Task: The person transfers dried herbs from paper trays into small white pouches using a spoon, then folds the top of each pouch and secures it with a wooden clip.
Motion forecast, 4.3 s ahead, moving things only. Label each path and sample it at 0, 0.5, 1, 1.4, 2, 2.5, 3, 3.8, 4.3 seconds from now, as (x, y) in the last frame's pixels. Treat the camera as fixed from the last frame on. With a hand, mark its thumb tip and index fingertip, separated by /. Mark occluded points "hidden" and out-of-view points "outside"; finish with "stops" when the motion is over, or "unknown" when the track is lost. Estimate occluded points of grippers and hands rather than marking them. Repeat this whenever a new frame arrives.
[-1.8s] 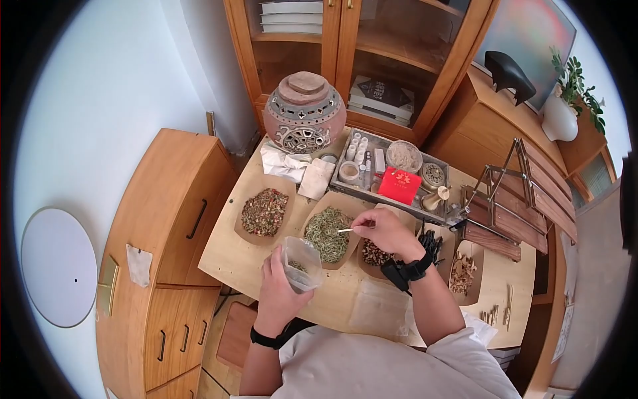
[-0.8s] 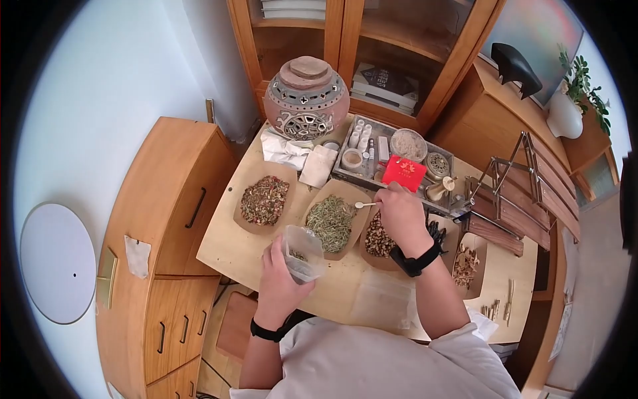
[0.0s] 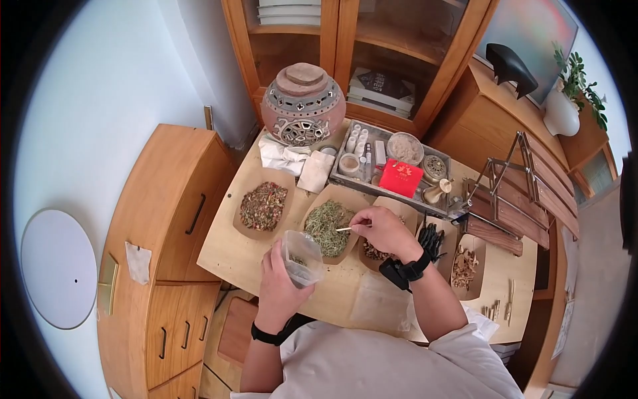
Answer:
small white spoon: (345, 229) (350, 223) (324, 229) (347, 216) (344, 226) (330, 235) (356, 214) (347, 232) (349, 228)
right hand: (354, 228)/(354, 226) (359, 224)/(357, 221) (343, 230)/(342, 226) (362, 214)/(361, 214) (354, 227)/(353, 224) (342, 236)/(339, 234) (371, 216)/(370, 214) (357, 232)/(356, 231) (358, 229)/(358, 227)

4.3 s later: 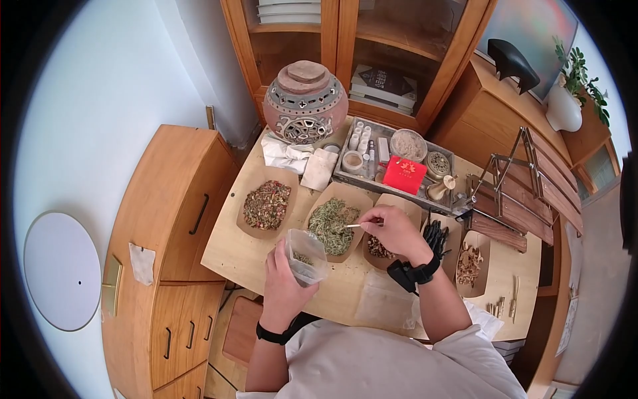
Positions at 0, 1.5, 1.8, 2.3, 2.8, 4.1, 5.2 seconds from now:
small white spoon: (353, 225) (344, 213) (346, 219) (352, 220) (324, 234) (326, 216) (371, 205)
right hand: (362, 226)/(362, 224) (354, 212)/(352, 211) (357, 218)/(354, 216) (364, 219)/(361, 218) (344, 233)/(341, 230) (348, 218)/(341, 214) (390, 209)/(384, 206)

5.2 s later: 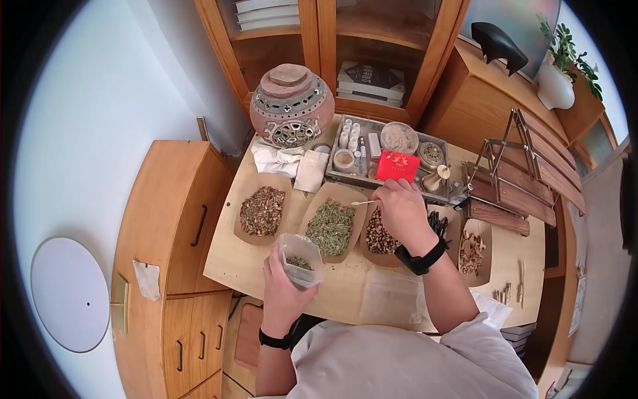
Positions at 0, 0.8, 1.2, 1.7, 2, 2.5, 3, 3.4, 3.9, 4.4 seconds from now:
small white spoon: (365, 202) (344, 225) (346, 223) (329, 228) (363, 213) (344, 227) (344, 224) (326, 238) (344, 214) (354, 207)
right hand: (385, 205)/(378, 202) (357, 222)/(353, 222) (359, 221)/(354, 220) (351, 229)/(345, 226) (379, 210)/(376, 210) (355, 225)/(352, 225) (356, 223)/(353, 221) (339, 236)/(336, 232) (367, 214)/(364, 213) (369, 206)/(368, 204)

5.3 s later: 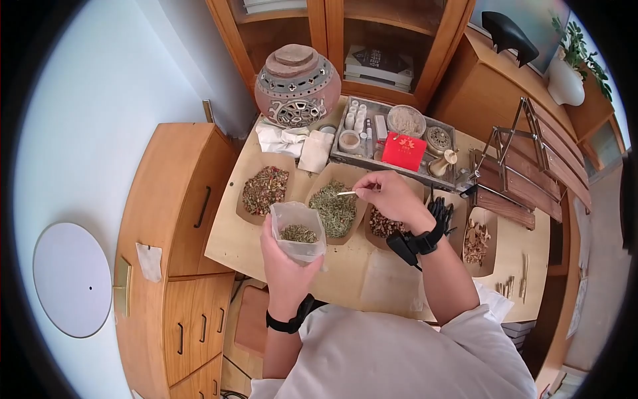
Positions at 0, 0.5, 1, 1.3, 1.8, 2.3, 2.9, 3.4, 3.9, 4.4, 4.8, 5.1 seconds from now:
translucent white pouch: (297, 232) (308, 224) (292, 226) (289, 227) (292, 229) (301, 230) (291, 236) (291, 237) (297, 236) (302, 236) (294, 237) (291, 240)
small white spoon: (347, 193) (312, 213) (365, 201) (353, 207) (347, 207) (345, 197) (365, 181) (342, 205) (348, 200) (311, 225) (358, 177) (341, 194)
left hand: (321, 251)/(271, 214) (326, 244)/(277, 203) (310, 249)/(264, 208) (308, 250)/(263, 209) (312, 251)/(265, 212) (319, 252)/(274, 212) (311, 257)/(264, 219) (310, 258)/(263, 220) (312, 260)/(269, 219) (319, 258)/(274, 217) (315, 259)/(266, 220) (312, 261)/(264, 223)
right hand: (359, 193)/(356, 191) (338, 209)/(333, 207) (382, 196)/(380, 198) (363, 206)/(362, 206) (357, 205)/(357, 202) (360, 197)/(358, 195) (382, 181)/(379, 181) (351, 202)/(350, 201) (359, 199)/(356, 198) (336, 221)/(330, 219) (368, 176)/(367, 174) (351, 191)/(350, 190)

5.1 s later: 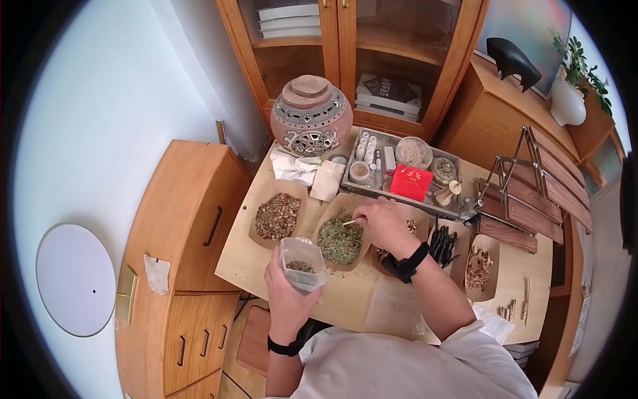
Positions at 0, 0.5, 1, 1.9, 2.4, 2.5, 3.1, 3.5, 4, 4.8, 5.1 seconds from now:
small white spoon: (350, 222) (351, 230) (326, 248) (356, 231) (354, 230) (356, 228) (341, 231) (370, 220) (358, 237) (347, 236) (327, 249)
right hand: (360, 220)/(359, 219) (361, 228)/(359, 226) (352, 245)/(345, 239) (364, 231)/(363, 230) (366, 229)/(365, 226) (367, 228)/(365, 226) (364, 233)/(358, 231) (387, 217)/(385, 217) (368, 233)/(367, 232) (360, 235)/(357, 232) (344, 248)/(341, 247)

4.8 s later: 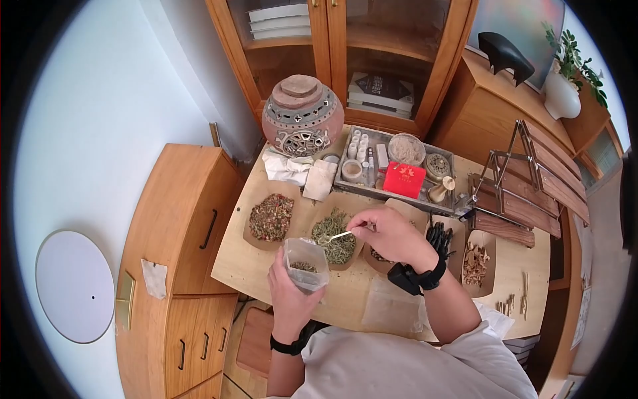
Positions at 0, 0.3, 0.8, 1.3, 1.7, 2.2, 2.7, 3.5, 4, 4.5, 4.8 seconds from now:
small white spoon: (340, 235) (320, 249) (363, 225) (354, 237) (350, 238) (331, 240) (367, 216) (345, 234) (342, 231) (358, 211) (349, 224)
right hand: (353, 233)/(351, 231) (337, 247)/(334, 246) (378, 217)/(377, 218) (365, 233)/(363, 233) (360, 234)/(358, 232) (346, 237)/(344, 234) (379, 213)/(378, 212) (355, 233)/(355, 231) (355, 231)/(352, 229) (371, 211)/(368, 210) (363, 220)/(361, 219)

